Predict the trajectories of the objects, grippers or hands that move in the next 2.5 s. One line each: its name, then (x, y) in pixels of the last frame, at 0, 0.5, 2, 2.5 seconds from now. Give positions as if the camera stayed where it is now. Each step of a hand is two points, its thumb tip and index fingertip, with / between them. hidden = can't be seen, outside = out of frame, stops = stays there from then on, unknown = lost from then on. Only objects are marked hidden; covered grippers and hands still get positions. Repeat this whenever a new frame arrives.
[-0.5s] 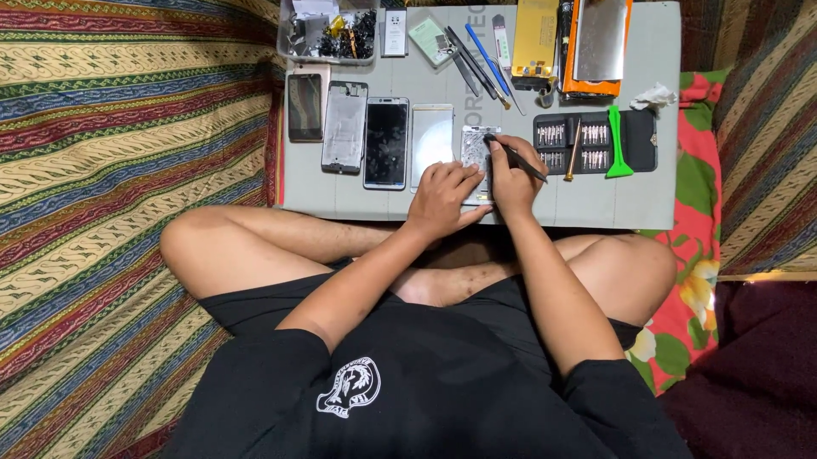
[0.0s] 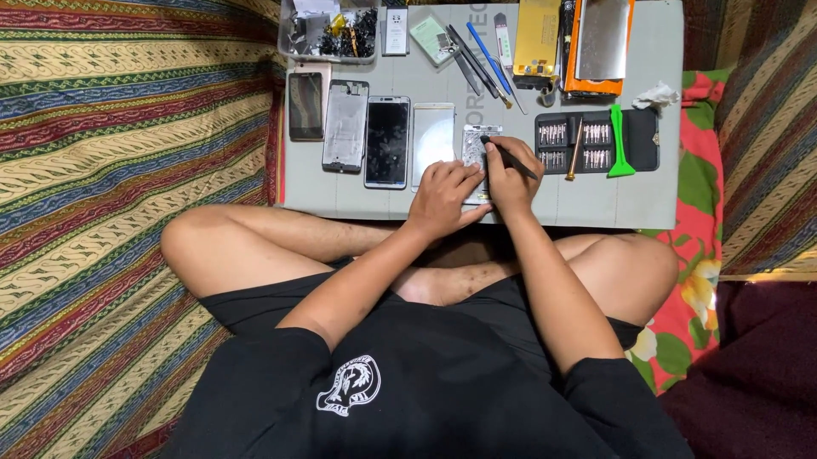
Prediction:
black tweezers: (511, 158) (526, 152) (532, 135) (531, 135)
right hand: (490, 143)/(491, 144) (502, 143)/(503, 140) (509, 132)/(515, 132) (508, 132)/(513, 131)

